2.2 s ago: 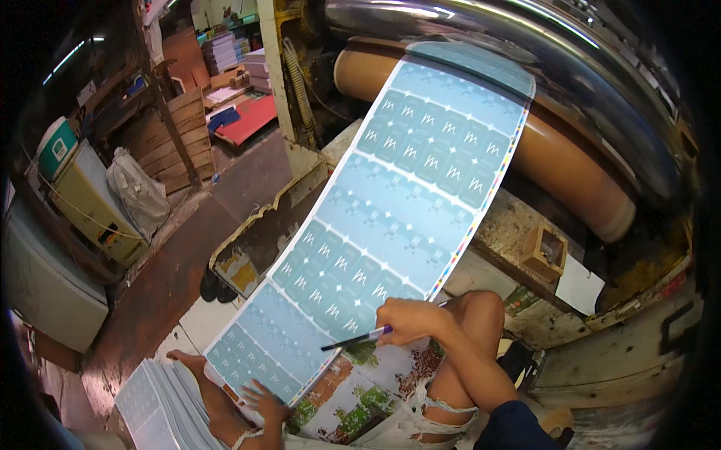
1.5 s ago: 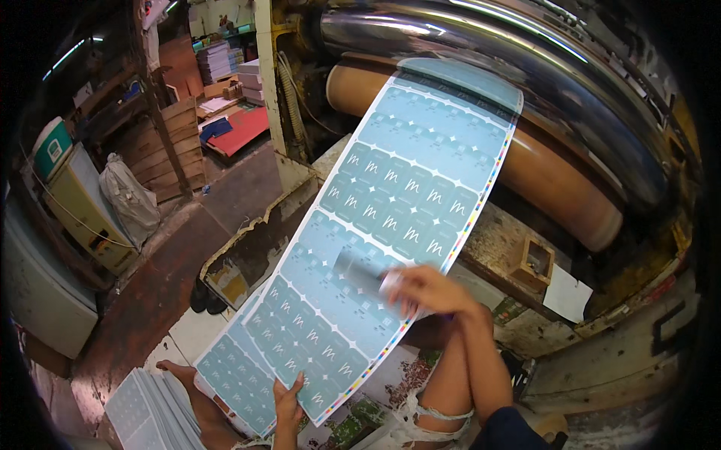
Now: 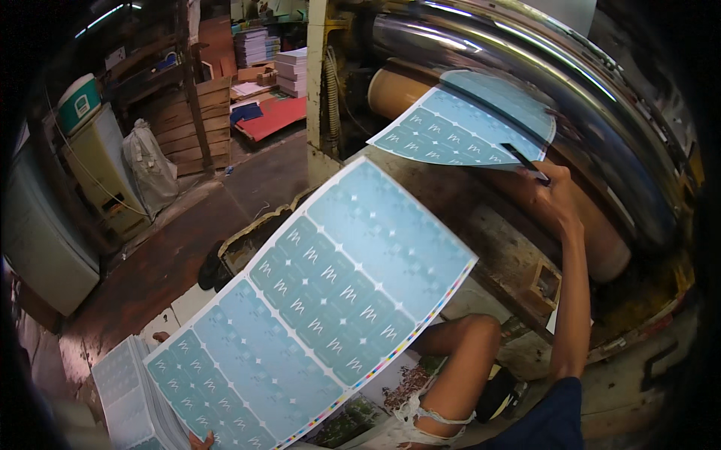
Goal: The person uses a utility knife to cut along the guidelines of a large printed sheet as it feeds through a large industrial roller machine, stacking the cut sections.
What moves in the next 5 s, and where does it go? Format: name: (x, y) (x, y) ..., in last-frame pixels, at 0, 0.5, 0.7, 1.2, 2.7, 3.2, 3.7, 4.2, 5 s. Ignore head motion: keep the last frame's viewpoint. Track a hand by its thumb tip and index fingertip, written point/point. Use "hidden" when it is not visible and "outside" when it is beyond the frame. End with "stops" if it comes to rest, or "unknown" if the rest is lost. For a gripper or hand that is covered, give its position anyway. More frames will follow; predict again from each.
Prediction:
purple utility knife: (534, 170) (356, 366) (330, 374) (341, 406) hidden (518, 412) (475, 286) (483, 265) (455, 245)
teal and blue printed sheet: (310, 315) (199, 397) (203, 395) (219, 382) (142, 417) (142, 417) hidden hidden hidden
teal and blue printed sheet: (462, 135) (281, 320) (256, 339) (274, 365) (283, 342) (276, 333) (285, 341) (285, 344) (243, 347)
left hand: (210, 435)/(196, 424) (172, 435)/(161, 421) (178, 434)/(170, 423) (203, 444)/(180, 419) (228, 418)/(226, 403) (206, 427)/(200, 411) (183, 433)/(173, 418) outside/(171, 436) (165, 417)/(158, 405)
right hand: (526, 181)/(519, 170) (372, 388)/(356, 362) (341, 386)/(333, 370) (335, 413)/(350, 414) unknown

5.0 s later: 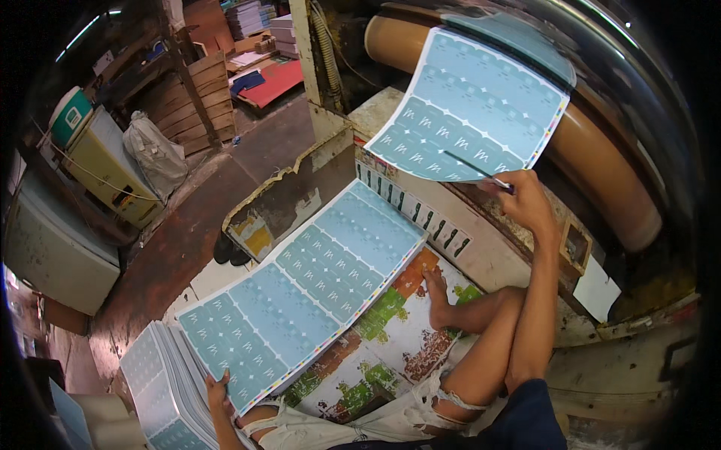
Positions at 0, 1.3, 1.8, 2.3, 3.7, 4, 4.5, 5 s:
purple utility knife: (493, 180) (365, 292) (459, 186) (572, 151) (578, 149) (572, 126) (561, 145) (568, 158)
teal and blue printed sheet: (302, 290) (301, 322) (301, 322) hidden hidden hidden hidden hidden
teal and blue printed sheet: (473, 112) (439, 152) (417, 189) (420, 200) (421, 244) (387, 257) (375, 247) (377, 240)
teal and blue printed sheet: hidden hidden hidden (525, 74) (538, 92) (533, 75) (544, 81) (561, 82)
left hand: (227, 374)/(219, 365) (300, 296)/(313, 285) (314, 324)/(302, 308) (312, 350)/(301, 335) (318, 391)/(305, 379) (292, 387)/(281, 378) (293, 346)/(272, 339) (356, 357)/(298, 326)
right hand: (502, 192)/(489, 182) (342, 310)/(339, 307) (460, 194)/(447, 183) (575, 133)/(570, 134) (582, 151)/(568, 131) (574, 134)/(566, 127) (567, 156)/(558, 146) (568, 164)/(556, 153)

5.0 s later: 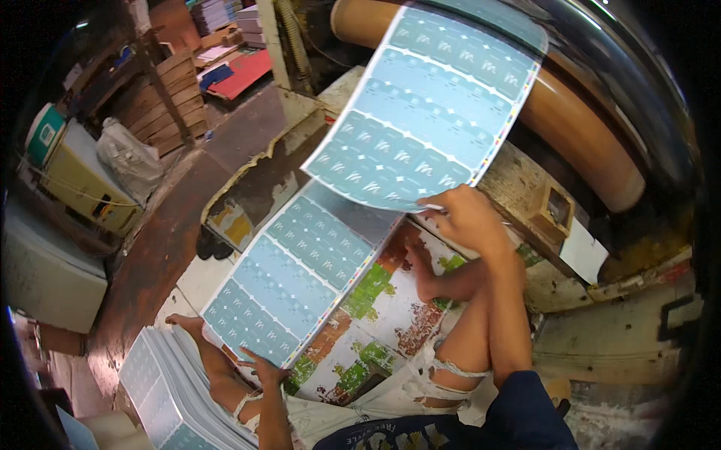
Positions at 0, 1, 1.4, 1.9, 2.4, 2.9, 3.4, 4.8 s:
purple utility knife: (434, 207) (573, 269) (552, 287) (477, 355) (424, 241) (423, 239) (437, 216) (303, 354)
teal and blue printed sheet: (287, 276) (316, 318) hidden hidden hidden hidden hidden hidden
teal and blue printed sheet: (428, 112) (381, 135) (352, 155) (277, 271) (294, 272) (299, 292) (293, 314) (257, 326)
teal and blue printed sheet: hidden hidden hidden hidden (358, 158) (370, 174) (370, 166) (305, 264)
left hand: (290, 371)/(239, 352) (303, 240)/(293, 233) (263, 287)/(255, 277) (219, 368)/(216, 359) (227, 377)/(216, 365) (236, 389)/(227, 381) (230, 407)/(221, 402) (273, 370)/(244, 350)
right hand: (431, 215)/(418, 203) (558, 256)/(559, 263) (533, 282)/(535, 286) (477, 346)/(479, 343) (423, 231)/(425, 218) (434, 238)/(425, 221) (443, 228)/(428, 217) (312, 352)/(303, 334)

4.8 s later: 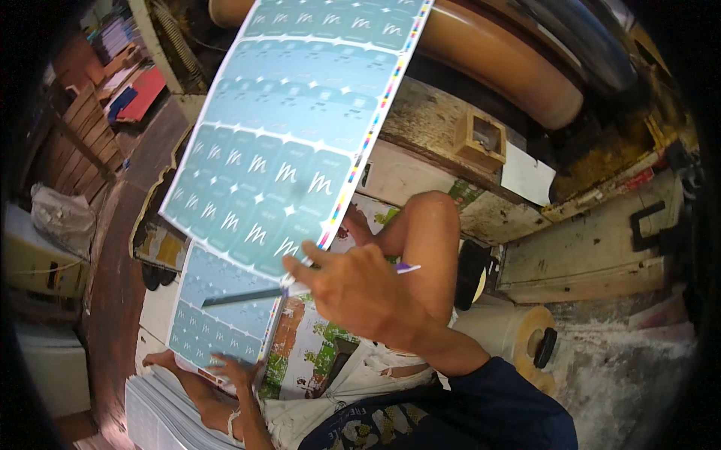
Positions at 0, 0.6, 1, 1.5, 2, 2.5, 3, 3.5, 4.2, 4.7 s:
purple utility knife: (299, 289) (504, 254) (502, 258) (526, 227) (520, 149) (437, 86) (407, 60) (289, 292) (267, 371) (216, 390)
teal and blue printed sheet: (225, 309) (197, 347) hidden hidden hidden hidden hidden hidden hidden hidden
teal and blue printed sheet: (287, 124) (276, 173) (261, 156) (260, 185) (271, 197) (275, 224) (237, 244) (225, 334) (194, 361) (77, 417)
teal and blue printed sheet: hidden hidden hidden hidden outside outside (355, 2) (244, 233) (182, 263) (95, 223)
left hand: (258, 361)/(217, 343) (219, 306)/(211, 292) (204, 334)/(195, 322) (205, 355)/(192, 347) (217, 379)/(198, 369) (224, 397)/(210, 395) (213, 412)/(205, 413) (209, 419)/(201, 416) (175, 394)/(158, 392) unknown
right hand: (312, 282)/(293, 256) (488, 243)/(492, 245) (482, 258)/(484, 256) (516, 212)/(512, 224) (520, 132)/(513, 131) (434, 66)/(425, 71) (419, 53)/(398, 38) (300, 294)/(279, 283) (274, 376)/(253, 363) (221, 392)/(190, 372)

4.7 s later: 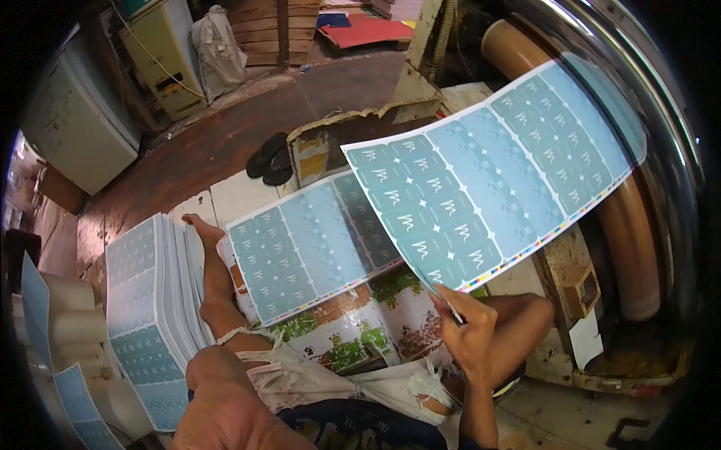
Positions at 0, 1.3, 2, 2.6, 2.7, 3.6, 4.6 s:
purple utility knife: (449, 306) (541, 370) (568, 358) (574, 262) (585, 250) (535, 235) (398, 326)
teal and blue printed sheet: (496, 180) (443, 215) (423, 235) (414, 249) (394, 246) (347, 237) (289, 263)
teal and blue printed sheet: hidden hidden (601, 196) (601, 196) (601, 196) (557, 201) (470, 210)
left hand: (303, 282)/(285, 250) (316, 310)/(301, 290) (291, 327)/(277, 310) (275, 338)/(246, 323) (266, 342)/(241, 327) (241, 295)/(237, 288) (316, 301)/(293, 272)
right hand: (447, 309)/(442, 286) (535, 357)/(534, 360) (573, 346)/(562, 354) (582, 253)/(577, 248) (585, 247)/(587, 242) (542, 248)/(537, 237) (401, 330)/(402, 299)

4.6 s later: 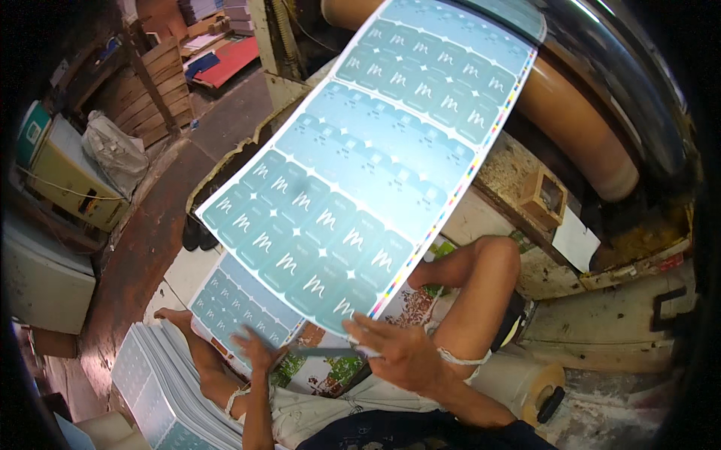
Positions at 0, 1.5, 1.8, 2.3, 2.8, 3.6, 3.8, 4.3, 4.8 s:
purple utility knife: (363, 352) (529, 98) (510, 92) (480, 92) (465, 127) (556, 259) (577, 290) (568, 299) (599, 236)
teal and blue printed sheet: (377, 163) (362, 188) (324, 212) (268, 245) (312, 236) (302, 253) stops
teal and blue printed sheet: hidden (476, 35) (461, 47) (438, 35) (453, 75) (458, 133) (461, 134) (441, 137) (446, 142)
left hand: (286, 341)/(250, 322) (260, 358)/(252, 345) (229, 368)/(218, 355) (190, 347)/(188, 342) (258, 321)/(234, 322) (424, 176)/(409, 164) (431, 187)/(414, 175) (402, 210)/(380, 198) (387, 239)/(365, 236)
right hand: (370, 353)/(351, 319) (535, 97)/(534, 74) (522, 104)/(506, 93) (498, 114)/(482, 97) (483, 142)/(469, 129) (542, 253)/(539, 240) (564, 281)/(565, 285) (553, 290)/(554, 293) (605, 224)/(597, 227)

